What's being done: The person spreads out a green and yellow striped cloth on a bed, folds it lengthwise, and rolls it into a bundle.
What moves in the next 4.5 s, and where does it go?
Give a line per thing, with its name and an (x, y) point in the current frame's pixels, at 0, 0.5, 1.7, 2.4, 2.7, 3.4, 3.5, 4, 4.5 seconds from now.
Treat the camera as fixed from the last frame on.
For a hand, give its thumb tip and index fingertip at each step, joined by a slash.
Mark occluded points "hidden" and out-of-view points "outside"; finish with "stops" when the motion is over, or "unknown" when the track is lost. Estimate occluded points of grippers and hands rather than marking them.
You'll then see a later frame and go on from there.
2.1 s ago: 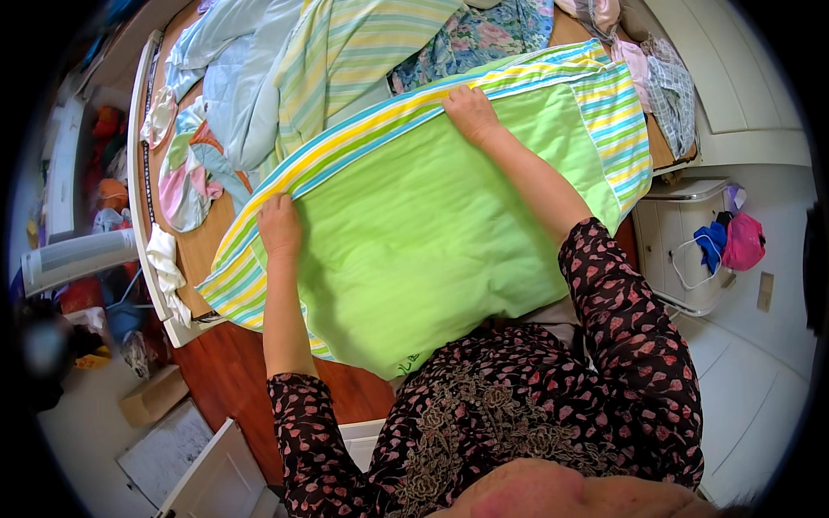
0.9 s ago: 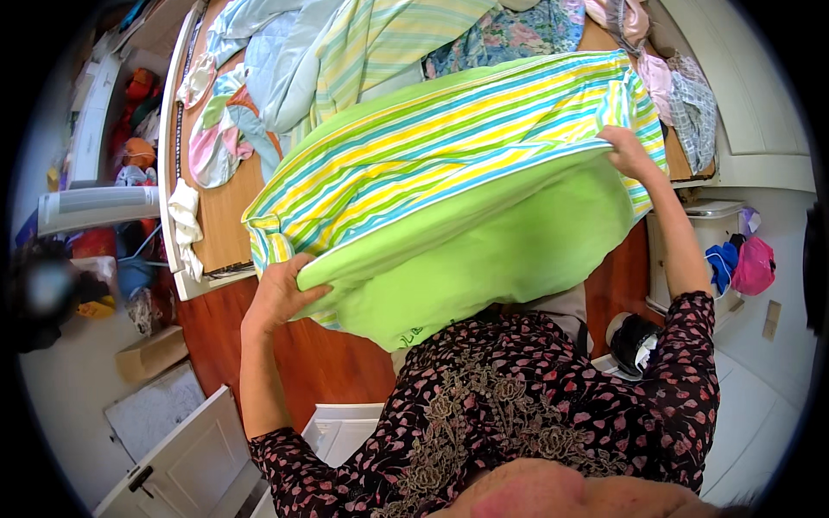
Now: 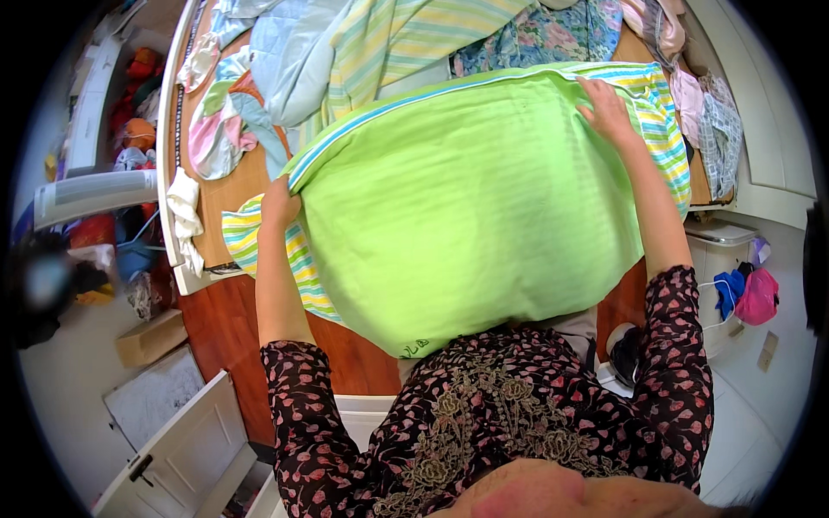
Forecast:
green quilt with striped borders: (460, 207) (448, 211) (445, 359) (473, 313) (596, 366) (531, 402) (530, 398) (522, 445) (514, 214)
left hand: (295, 194)/(290, 173) (299, 198)/(293, 182) (208, 379)/(201, 384) (227, 342)/(220, 348) (62, 384)/(53, 386) (101, 375)/(74, 371) (129, 374)/(106, 362) (230, 436)/(220, 430) (120, 244)/(103, 231)
right hand: (584, 107)/(583, 78) (509, 114)/(498, 82) (644, 325)/(650, 294) (623, 276)/(624, 269) (787, 210)/(792, 187) (787, 243)/(792, 224) (779, 249)/(783, 229) (760, 346)/(763, 335) unknown

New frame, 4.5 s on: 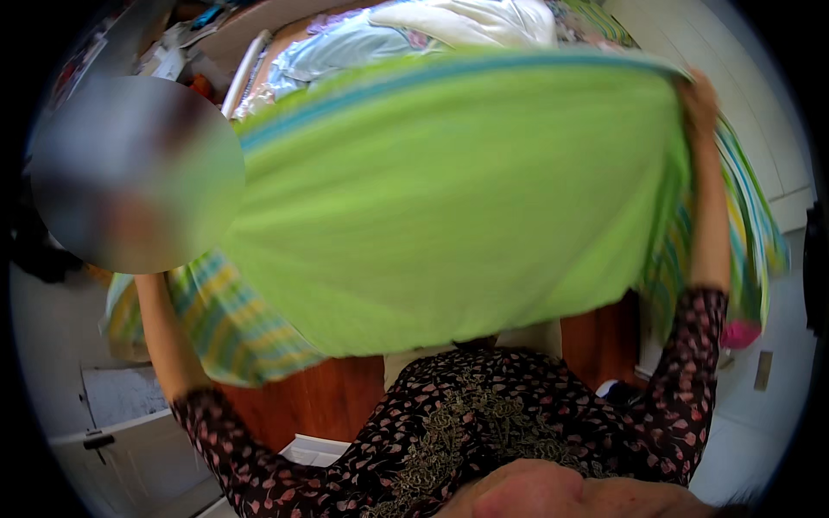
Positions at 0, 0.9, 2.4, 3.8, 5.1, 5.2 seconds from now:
green quilt with striped borders: (453, 207) (476, 206) (480, 220) (431, 221) (433, 225) (431, 227)
left hand: (172, 203)/(163, 187) (306, 286)/(321, 280) (465, 301)/(463, 267) (492, 283)/(477, 255) (542, 315)/(546, 314) (542, 316)/(545, 316)
right hand: (688, 91)/(697, 78) (640, 256)/(629, 262) (663, 229)/(672, 232) (559, 276)/(549, 269) (575, 167)/(594, 154) (550, 182)/(563, 171)

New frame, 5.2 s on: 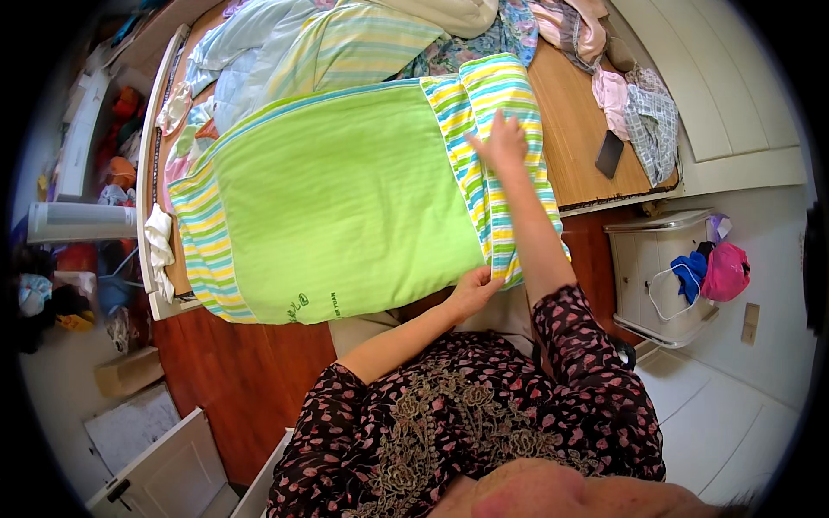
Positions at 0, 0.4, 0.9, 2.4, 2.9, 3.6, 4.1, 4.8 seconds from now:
green quilt with striped borders: (367, 198) (368, 197) (370, 198) (315, 207) (317, 208) (321, 208) (319, 214) (320, 216)
left hand: (503, 276)/(507, 274) (464, 195)/(459, 193) (500, 239)/(479, 198) (387, 226)/(388, 216) (402, 235)/(413, 236) (405, 282)/(400, 257) (406, 291)/(407, 267) (395, 290)/(405, 259)
right hand: (494, 128)/(509, 114) (518, 130)/(516, 121) (469, 162)/(469, 148) (391, 277)/(378, 243) (441, 277)/(423, 246) (485, 77)/(515, 32) (402, 149)/(406, 121) (437, 182)/(443, 170)

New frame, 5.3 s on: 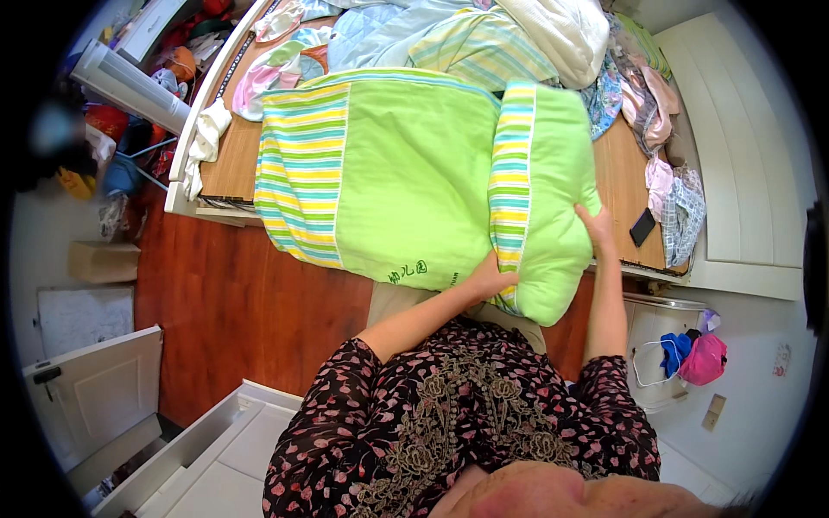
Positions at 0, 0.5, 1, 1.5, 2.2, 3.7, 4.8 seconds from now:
green quilt with striped borders: (434, 185) (411, 185) (384, 180) (382, 184) (378, 183) (383, 186) (383, 179)
left hand: (517, 278)/(518, 252) (478, 270)/(491, 241) (394, 240)/(409, 234) (425, 291)/(375, 252) (362, 255)/(367, 240) (354, 284)/(351, 269) (398, 208)/(364, 188)
right hand: (578, 203)/(581, 194) (555, 222)/(549, 200) (388, 227)/(375, 195) (363, 201)/(362, 188) (413, 286)/(400, 242) (437, 302)/(431, 293) (469, 209)/(456, 220)

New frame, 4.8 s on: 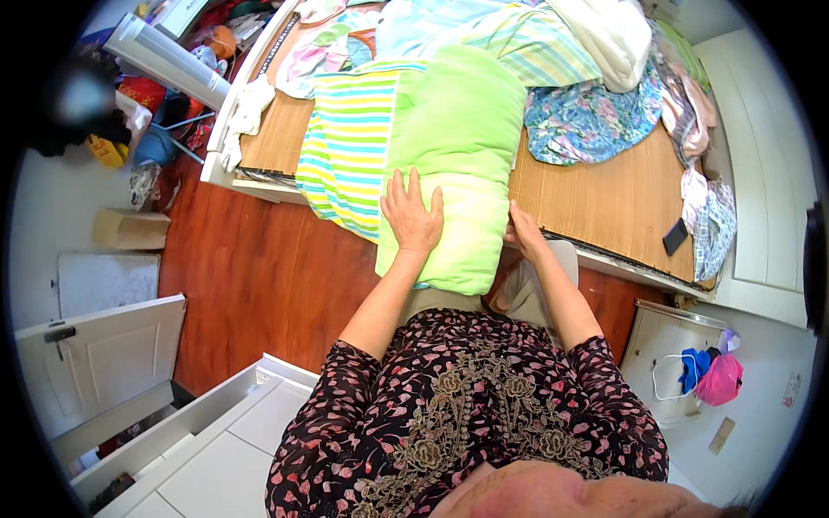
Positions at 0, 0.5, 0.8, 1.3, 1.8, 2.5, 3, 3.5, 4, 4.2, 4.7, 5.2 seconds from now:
green quilt with striped borders: (427, 162) (445, 160) (455, 163) (461, 167) (460, 164) (441, 174) (445, 164) (442, 223) (439, 233) (439, 235) (432, 240) (413, 257)
left hand: (441, 191)/(409, 169) (469, 168)/(426, 156) (496, 193)/(452, 171) (362, 225)/(360, 233) (340, 193)/(346, 182) (362, 250)/(366, 243) (430, 246)/(428, 228) unknown
right hand: (510, 200)/(496, 209) (523, 179)/(509, 170) (544, 193)/(529, 184) (542, 207)/(549, 195) (529, 207)/(536, 198) (520, 194)/(522, 198) (512, 157)/(500, 162) (521, 267)/(521, 243) (568, 166)/(566, 169) (552, 162)/(542, 170) (533, 184)/(517, 198) (569, 209)/(548, 209)

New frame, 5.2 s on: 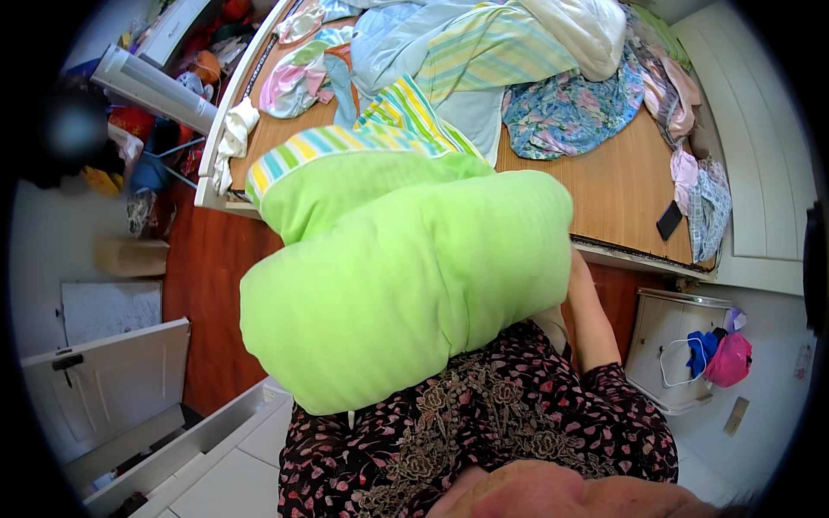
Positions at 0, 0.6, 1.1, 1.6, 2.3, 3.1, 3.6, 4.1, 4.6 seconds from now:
green quilt with striped borders: (404, 265) (486, 236) (494, 225) (505, 241) (509, 246) (503, 238) (502, 239) (500, 246) (508, 248)
right hand: (554, 203)/(534, 205) (651, 292)/(638, 282) (591, 253)/(579, 257) (599, 296)/(592, 289) (618, 257)/(626, 237) (558, 162)/(564, 149) (582, 166)/(588, 157) (574, 180)/(579, 167) (579, 201)/(587, 195)

